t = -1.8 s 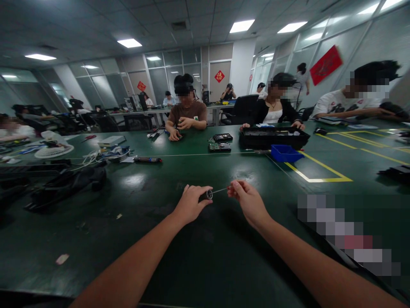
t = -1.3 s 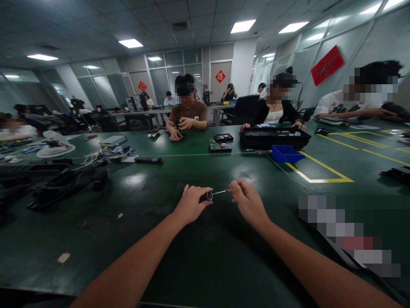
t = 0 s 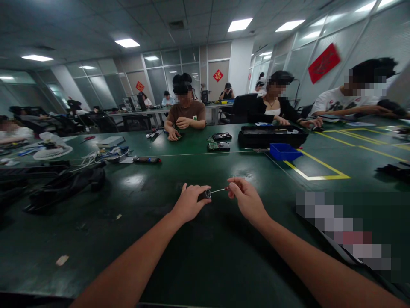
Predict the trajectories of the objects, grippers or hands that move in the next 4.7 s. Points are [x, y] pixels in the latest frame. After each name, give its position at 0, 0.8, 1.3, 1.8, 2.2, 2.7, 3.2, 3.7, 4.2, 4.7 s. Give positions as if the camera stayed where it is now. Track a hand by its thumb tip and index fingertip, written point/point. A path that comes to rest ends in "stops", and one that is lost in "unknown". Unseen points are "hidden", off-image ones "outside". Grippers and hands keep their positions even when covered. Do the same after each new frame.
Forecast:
small black cylindrical device: [204, 194] [204, 194] [205, 194] [203, 192] [204, 193] [204, 193] [204, 195] [204, 196] [203, 194] [199, 188]
left hand: [209, 200]/[211, 189] [207, 199]/[211, 188] [209, 199]/[212, 188] [207, 197]/[210, 186] [208, 198]/[211, 187] [209, 199]/[211, 187] [209, 200]/[211, 188] [209, 201]/[212, 189] [208, 199]/[209, 189] [204, 191]/[205, 188]

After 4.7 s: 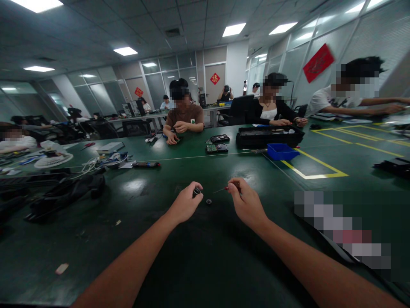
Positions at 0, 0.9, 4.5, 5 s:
small black cylindrical device: [197, 191] [173, 185] hidden hidden
left hand: [202, 194]/[203, 190] [178, 177]/[179, 181] unknown

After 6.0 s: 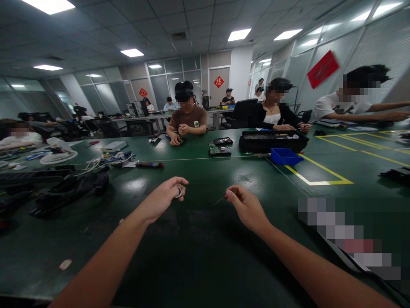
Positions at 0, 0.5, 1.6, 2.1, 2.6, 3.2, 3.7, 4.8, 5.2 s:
small black cylindrical device: [177, 192] [204, 202] [205, 199] [208, 202] [206, 200] [205, 194] [204, 198] stops
small round silver-rimmed cap: [179, 192] [206, 203] [209, 198] [211, 201] [210, 198] [208, 193] [208, 197] stops
left hand: [180, 192]/[187, 184] [205, 210]/[210, 194] [210, 204]/[211, 193] [212, 207]/[214, 197] [212, 205]/[214, 194] [209, 199]/[211, 189] [209, 203]/[211, 192] stops
right hand: [228, 191]/[225, 194] [229, 191]/[227, 195] [232, 189]/[227, 192] [237, 183]/[235, 188] [231, 186]/[231, 194] [234, 183]/[231, 188] [234, 183]/[232, 188] [236, 183]/[235, 189] [231, 185]/[229, 190]

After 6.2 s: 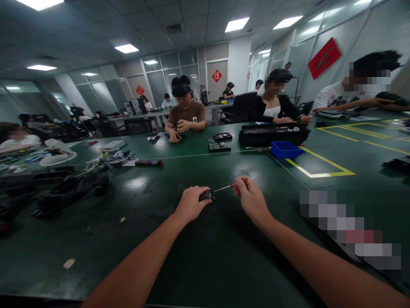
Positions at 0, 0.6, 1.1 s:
left hand: [210, 200]/[210, 190] [208, 195]/[209, 190] [212, 191]/[211, 194]

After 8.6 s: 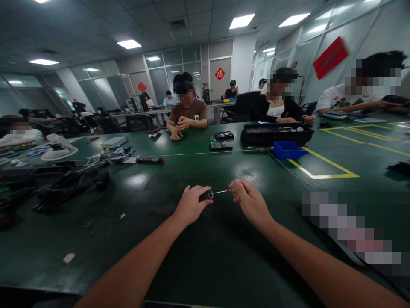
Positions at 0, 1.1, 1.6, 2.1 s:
small black cylindrical device: [206, 195] [207, 197] [203, 189] [197, 190]
left hand: [212, 200]/[212, 188] [211, 202]/[213, 191] [208, 193]/[208, 180] [206, 188]/[207, 190]

